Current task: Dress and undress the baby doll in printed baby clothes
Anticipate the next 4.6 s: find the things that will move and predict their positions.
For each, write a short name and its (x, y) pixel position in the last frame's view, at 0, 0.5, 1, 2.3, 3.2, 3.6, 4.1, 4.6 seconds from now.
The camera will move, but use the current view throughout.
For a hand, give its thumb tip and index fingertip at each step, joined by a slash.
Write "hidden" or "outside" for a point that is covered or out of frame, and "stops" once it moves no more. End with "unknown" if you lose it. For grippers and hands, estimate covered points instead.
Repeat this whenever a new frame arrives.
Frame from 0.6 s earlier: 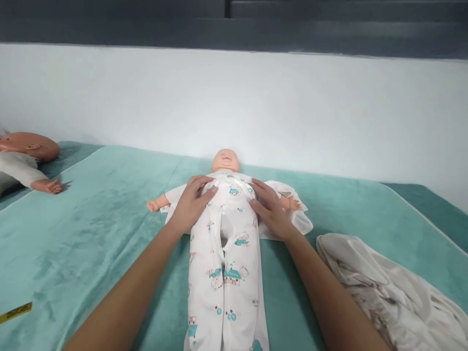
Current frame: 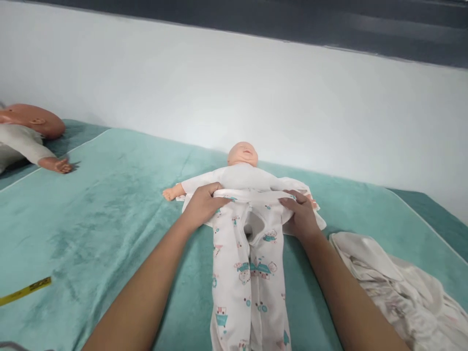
baby doll with white cloth body: (245, 190) (245, 190) (245, 190) (245, 190) (245, 190) (244, 202) (237, 186) (143, 176)
white baby pants with teal print: (249, 263) (244, 249) (239, 262) outside (130, 317) (133, 302) stops
left hand: (229, 200)/(221, 203) (218, 210)/(214, 209) (212, 244)/(207, 242) outside outside (222, 285)/(212, 252) (205, 209)/(212, 198) (88, 193)/(104, 184)
right hand: (276, 199)/(275, 196) (272, 215)/(272, 216) (262, 250)/(261, 246) unknown

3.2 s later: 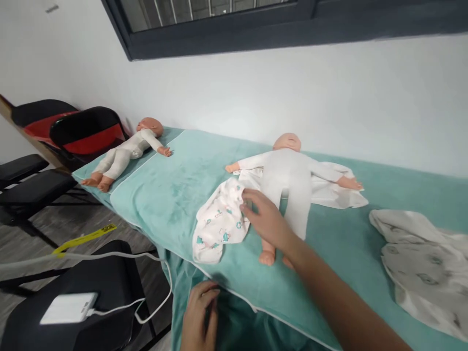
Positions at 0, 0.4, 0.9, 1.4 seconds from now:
baby doll with white cloth body: (287, 177) (287, 179) (281, 167) (211, 158)
left hand: (212, 307)/(221, 296) (272, 212)/(264, 199) (265, 164)/(266, 164) (196, 158)/(198, 157)
right hand: (244, 202)/(243, 200) (306, 161)/(315, 154) (284, 136)/(287, 143) (223, 141)/(227, 138)

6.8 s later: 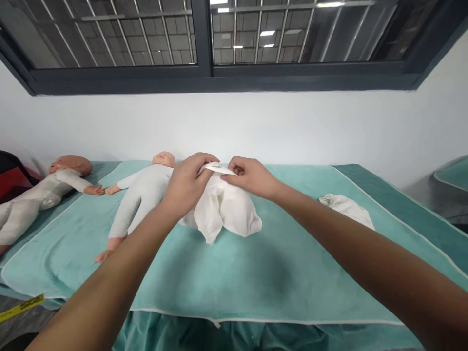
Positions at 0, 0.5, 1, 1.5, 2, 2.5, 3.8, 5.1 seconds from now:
floral long-sleeved baby shirt: (223, 205) (232, 204) (240, 207) (238, 212) (234, 209) (232, 205) (229, 207) (238, 203)
left hand: (210, 169)/(219, 166) (190, 174)/(194, 174) (191, 187)/(191, 188) (201, 187)/(191, 187) (220, 198)/(221, 194) (221, 195)/(218, 187) (274, 225)/(273, 228) (195, 207)/(198, 199)
right hand: (224, 178)/(234, 177) (245, 191)/(259, 189) (273, 185)/(271, 183) (279, 189)/(277, 188) (244, 197)/(243, 197) (242, 194)/(243, 185) (281, 190)/(279, 184) (218, 197)/(216, 199)

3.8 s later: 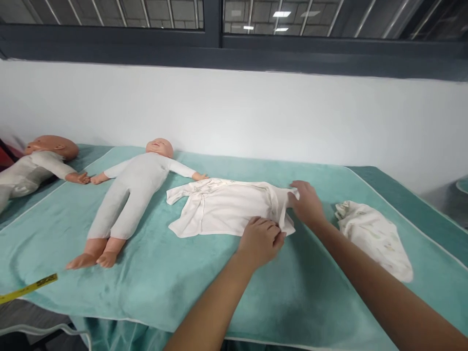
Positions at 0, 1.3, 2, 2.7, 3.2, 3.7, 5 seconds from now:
floral long-sleeved baby shirt: (230, 207) (242, 205) (239, 207) (245, 207) (237, 206) (235, 212) (226, 209)
left hand: (284, 235)/(281, 238) (192, 208)/(196, 199) (166, 188)/(171, 178) (200, 227)/(196, 207) (200, 234)/(205, 231) (197, 231)/(194, 240) (119, 188)/(118, 191)
right hand: (292, 192)/(290, 185) (219, 197)/(216, 198) (206, 198)/(204, 185) (206, 199)/(207, 189) (261, 236)/(258, 238) (259, 227)/(258, 232) (163, 160)/(173, 161)

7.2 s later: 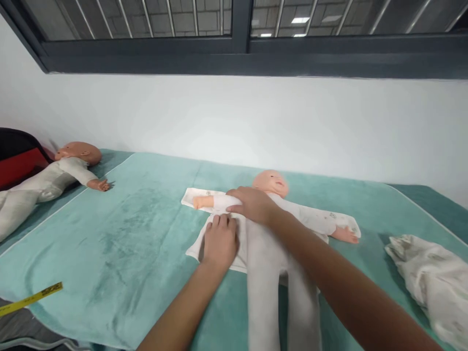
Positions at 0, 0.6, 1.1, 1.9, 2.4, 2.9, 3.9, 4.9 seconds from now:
baby doll with white cloth body: (274, 234) (275, 241) (274, 242) (276, 238) (272, 227) (264, 231) (265, 237) (243, 231)
floral long-sleeved baby shirt: (245, 239) (234, 240) (233, 242) (239, 239) (236, 235) (261, 225) (259, 228) (278, 244)
left hand: (231, 231)/(234, 227) (201, 204)/(204, 207) (203, 208)/(205, 207) (224, 216)/(224, 213) (229, 200)/(233, 197) (286, 223)/(296, 219) (267, 240)/(267, 239) (282, 198)/(288, 194)
right hand: (227, 209)/(227, 201) (233, 206)/(234, 200) (237, 210)/(239, 205) (306, 216)/(308, 234) (291, 226)/(297, 211) (282, 230)/(284, 217) (283, 230)/(283, 220) (307, 221)/(306, 221)

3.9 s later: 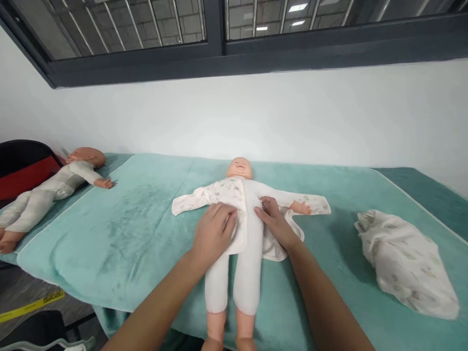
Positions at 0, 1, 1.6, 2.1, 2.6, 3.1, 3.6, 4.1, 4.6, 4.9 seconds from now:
baby doll with white cloth body: (241, 216) (222, 213) (223, 213) (236, 219) (232, 226) stops
floral long-sleeved baby shirt: (230, 207) (258, 225) (263, 222) (260, 214) (242, 213) (238, 211) (239, 210) (236, 207) stops
crumpled floral baby pants: (406, 261) (406, 261) (406, 261) (406, 261) (406, 261) (406, 261) (406, 261) (406, 261) (406, 261) (391, 237)
left hand: (235, 215)/(238, 216) (257, 183)/(263, 180) (254, 191)/(258, 191) (269, 185)/(275, 185) (230, 184)/(233, 179) (221, 192)/(221, 183) (187, 209)/(188, 196) (170, 204)/(176, 196) (167, 205)/(173, 196) (167, 199)/(172, 193)
right hand: (256, 210)/(259, 203) (282, 203)/(284, 204) (302, 192)/(301, 202) (284, 218)/(272, 194) (281, 224)/(264, 210) (275, 207)/(270, 203) (275, 200)/(274, 209) (259, 208)/(261, 205) (276, 258)/(273, 255) (372, 250)/(382, 236)

